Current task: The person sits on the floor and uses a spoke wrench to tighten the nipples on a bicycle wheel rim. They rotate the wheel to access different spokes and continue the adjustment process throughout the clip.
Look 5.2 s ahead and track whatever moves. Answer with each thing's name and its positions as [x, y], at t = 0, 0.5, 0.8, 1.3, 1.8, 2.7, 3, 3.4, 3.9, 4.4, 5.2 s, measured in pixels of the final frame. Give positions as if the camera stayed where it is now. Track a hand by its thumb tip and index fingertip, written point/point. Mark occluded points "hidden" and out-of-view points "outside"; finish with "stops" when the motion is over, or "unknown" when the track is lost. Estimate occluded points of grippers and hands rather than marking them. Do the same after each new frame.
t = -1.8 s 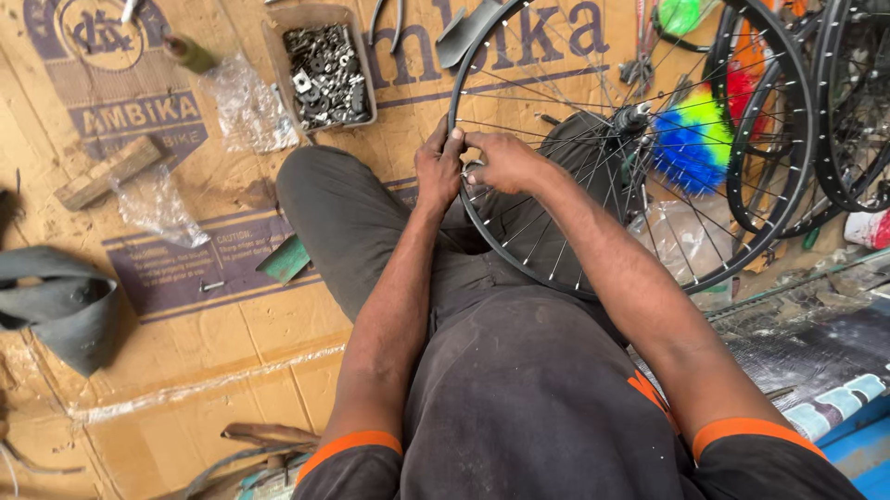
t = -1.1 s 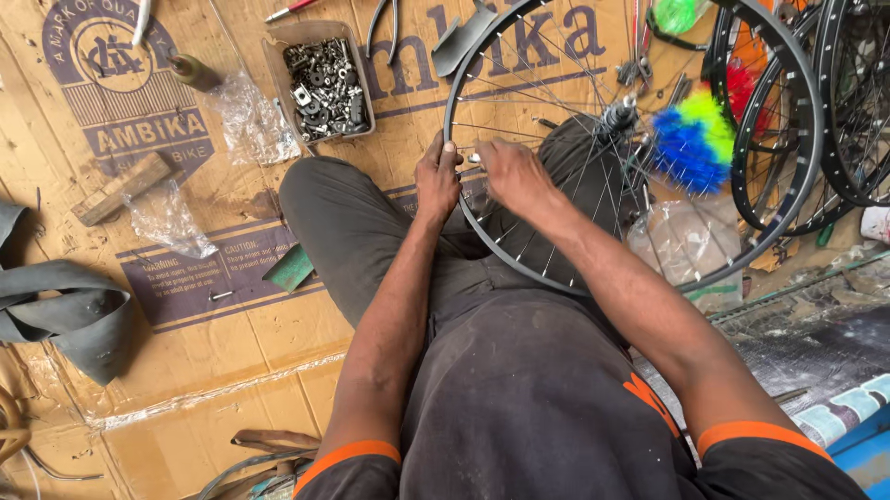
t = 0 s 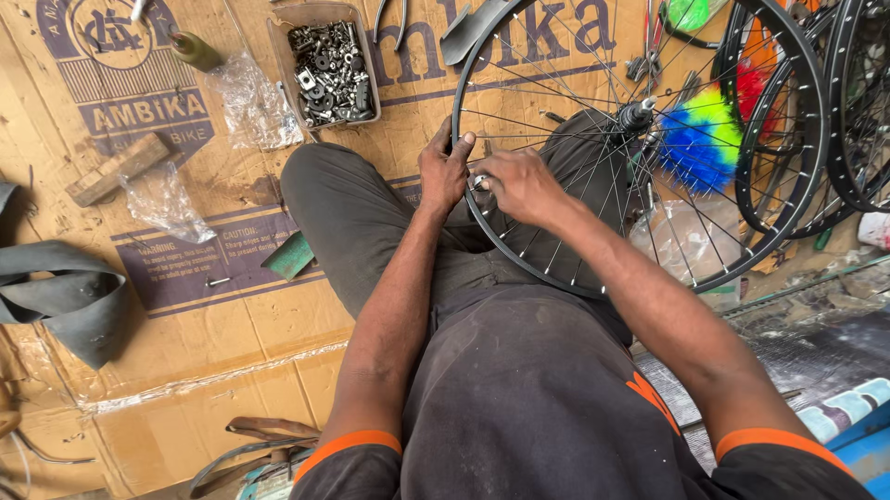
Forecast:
left hand: [471, 135]/[459, 114] [467, 131]/[456, 113] [452, 122]/[455, 114] [452, 128]/[450, 118] [451, 131]/[453, 124] stops
right hand: [489, 177]/[479, 169] [491, 185]/[488, 177] [480, 168]/[481, 152] [475, 175]/[475, 155] [475, 187]/[477, 172] [496, 191]/[494, 177] [488, 185]/[487, 168] [480, 185]/[475, 173] [481, 203]/[478, 183] [485, 192]/[484, 183] [477, 200]/[480, 187]

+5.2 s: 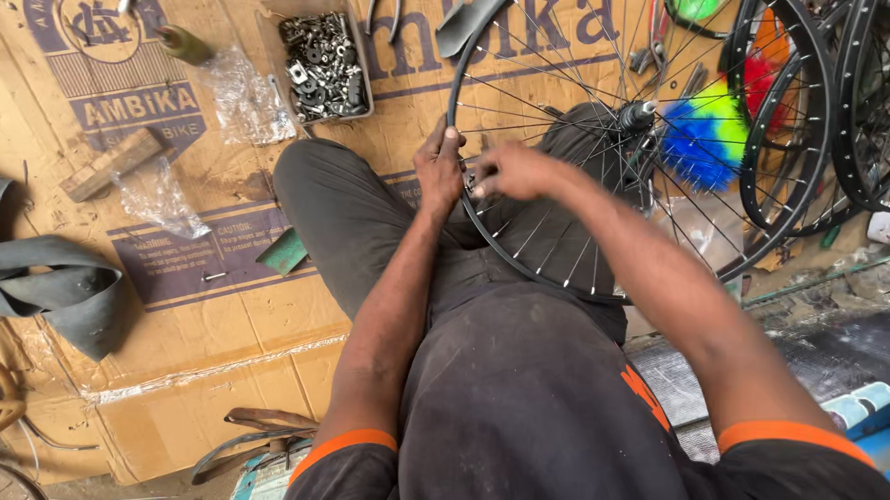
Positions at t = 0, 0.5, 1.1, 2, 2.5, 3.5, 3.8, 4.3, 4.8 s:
small round metal spoke wrench: [471, 179] [469, 173] [464, 160] [472, 180] [477, 186] [473, 183] stops
right hand: [478, 197]/[481, 184] [474, 195]/[472, 191] [471, 163]/[468, 148] [485, 181]/[482, 174] [483, 179]/[486, 172] [485, 189]/[490, 183] [486, 201]/[483, 178] [496, 190]/[495, 177] [477, 191]/[478, 172]

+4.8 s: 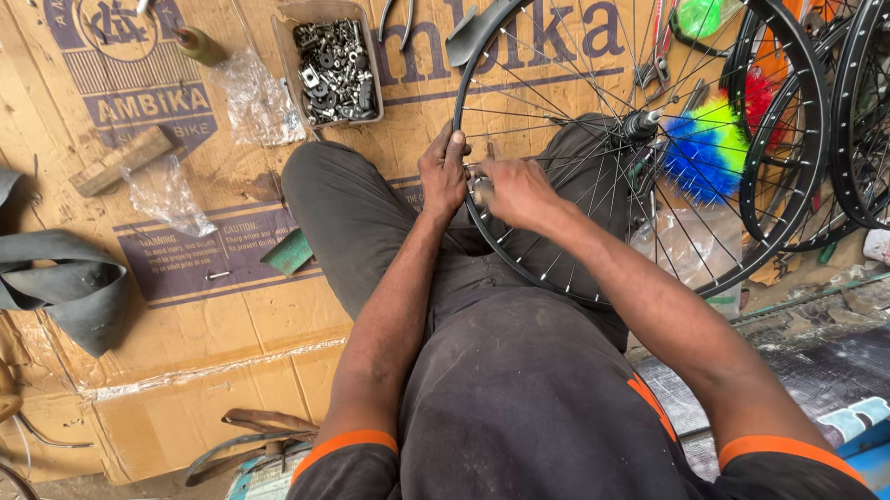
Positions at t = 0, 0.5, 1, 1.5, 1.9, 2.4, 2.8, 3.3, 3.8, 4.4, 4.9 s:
small round metal spoke wrench: [477, 182] [470, 165] [507, 181] [489, 205] [488, 205] [476, 177] [474, 176] [472, 179] [476, 183] [483, 192] [480, 183]
left hand: [460, 130]/[457, 114] [453, 130]/[453, 117] [465, 129]/[461, 109] [472, 132]/[464, 111] [466, 131]/[461, 113] [455, 127]/[459, 118] [458, 128]/[457, 116] [458, 125]/[459, 110] [459, 128]/[457, 116] [472, 143]/[470, 162] [476, 141]/[472, 144]
right hand: [481, 193]/[482, 175] [479, 164]/[475, 154] [522, 189]/[520, 188] [493, 212]/[484, 194] [493, 227]/[495, 214] [496, 186]/[484, 178] [484, 183]/[482, 169] [483, 181]/[478, 167] [480, 195]/[480, 181] [486, 204]/[486, 184] [482, 196]/[479, 179]

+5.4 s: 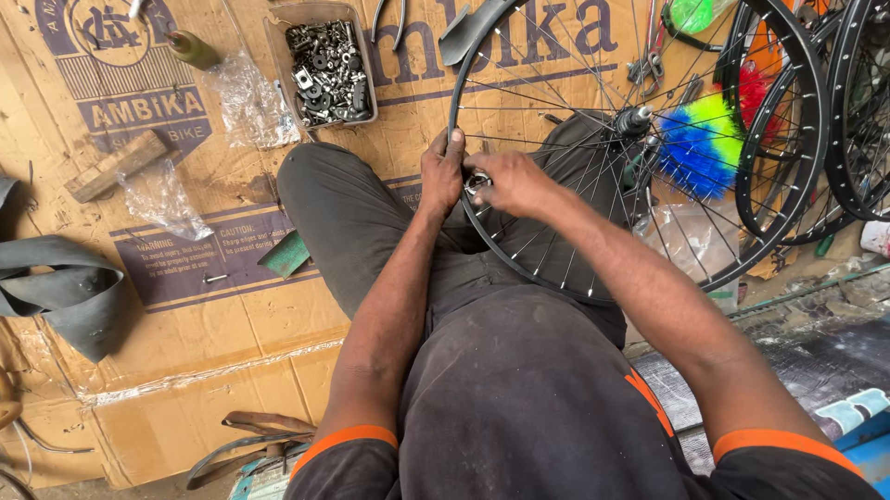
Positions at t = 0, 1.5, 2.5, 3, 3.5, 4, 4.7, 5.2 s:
small round metal spoke wrench: [477, 183] [465, 153] [497, 186] [480, 191] [486, 183] [477, 197] [483, 206] [486, 203]
left hand: [459, 132]/[467, 151] [450, 137]/[458, 155] [472, 139]/[468, 135] [473, 147]/[467, 141] [466, 142]/[459, 135] [439, 132]/[464, 156] [450, 129]/[466, 132] [447, 132]/[465, 133]
right hand: [480, 197]/[471, 163] [475, 160]/[475, 148] [515, 193]/[508, 180] [481, 197]/[482, 188] [497, 192]/[499, 183] [485, 202]/[488, 197] [493, 214]/[492, 199] [490, 225]/[476, 199]

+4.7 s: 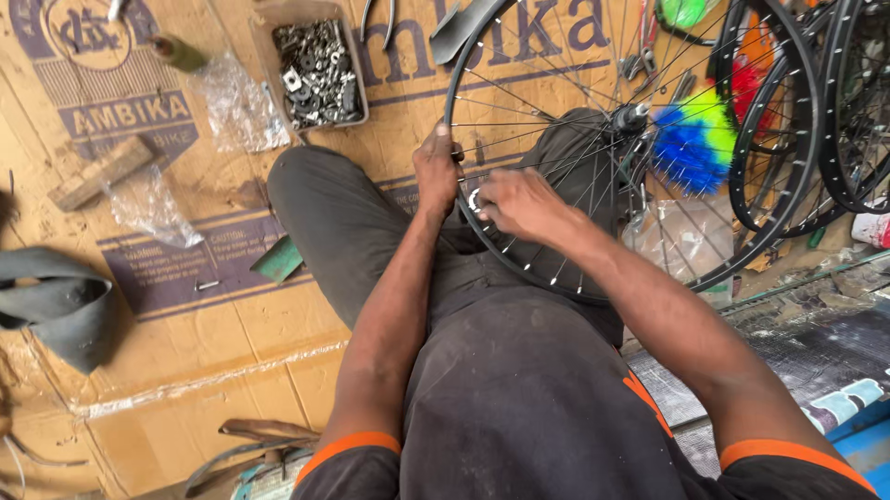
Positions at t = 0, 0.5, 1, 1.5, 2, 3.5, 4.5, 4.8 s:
small round metal spoke wrench: [477, 201] [480, 198] [466, 157] [475, 151] [480, 199] [468, 179] [500, 190] [467, 180]
left hand: [441, 124]/[458, 126] [438, 127]/[456, 126] [447, 124]/[459, 137] [456, 123]/[462, 125] [456, 129]/[446, 110] stops
right hand: [487, 209]/[485, 194] [484, 221]/[469, 195] [473, 160]/[476, 148] [488, 143]/[485, 134] [487, 203]/[484, 196] [478, 194]/[477, 178] [505, 209]/[512, 201] [478, 182]/[479, 171]

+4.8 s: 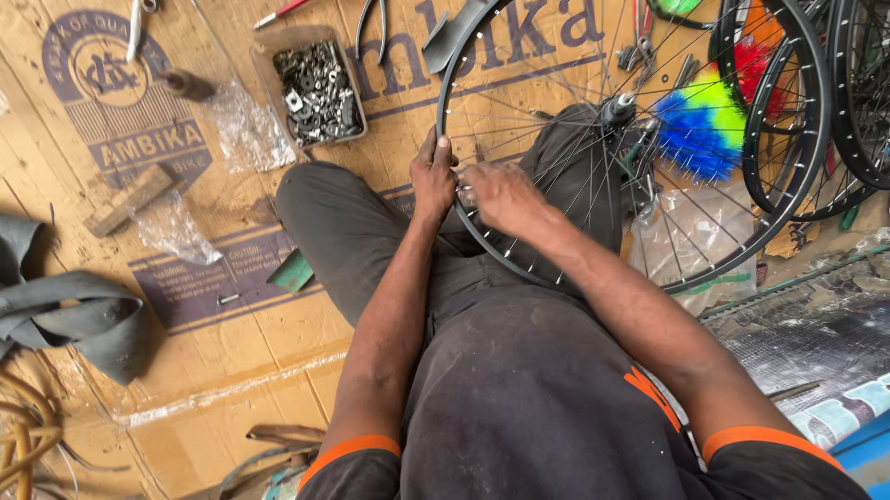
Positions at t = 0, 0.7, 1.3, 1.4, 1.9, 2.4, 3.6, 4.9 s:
small round metal spoke wrench: [463, 187] [469, 185] [466, 183] [461, 185] [465, 182] [491, 173] [487, 213] [480, 217]
left hand: [444, 136]/[441, 122] [444, 137]/[448, 125] [446, 138]/[443, 122] [447, 137]/[442, 120] [447, 137]/[443, 122] [447, 138]/[448, 127] [462, 143]/[453, 126] [459, 144]/[438, 115]
right hand: [474, 189]/[475, 177] [472, 190]/[467, 186] [481, 187]/[476, 171] [476, 186]/[475, 180] [478, 192]/[474, 174] [501, 189]/[501, 175] [488, 225]/[488, 211] [492, 216]/[485, 208]

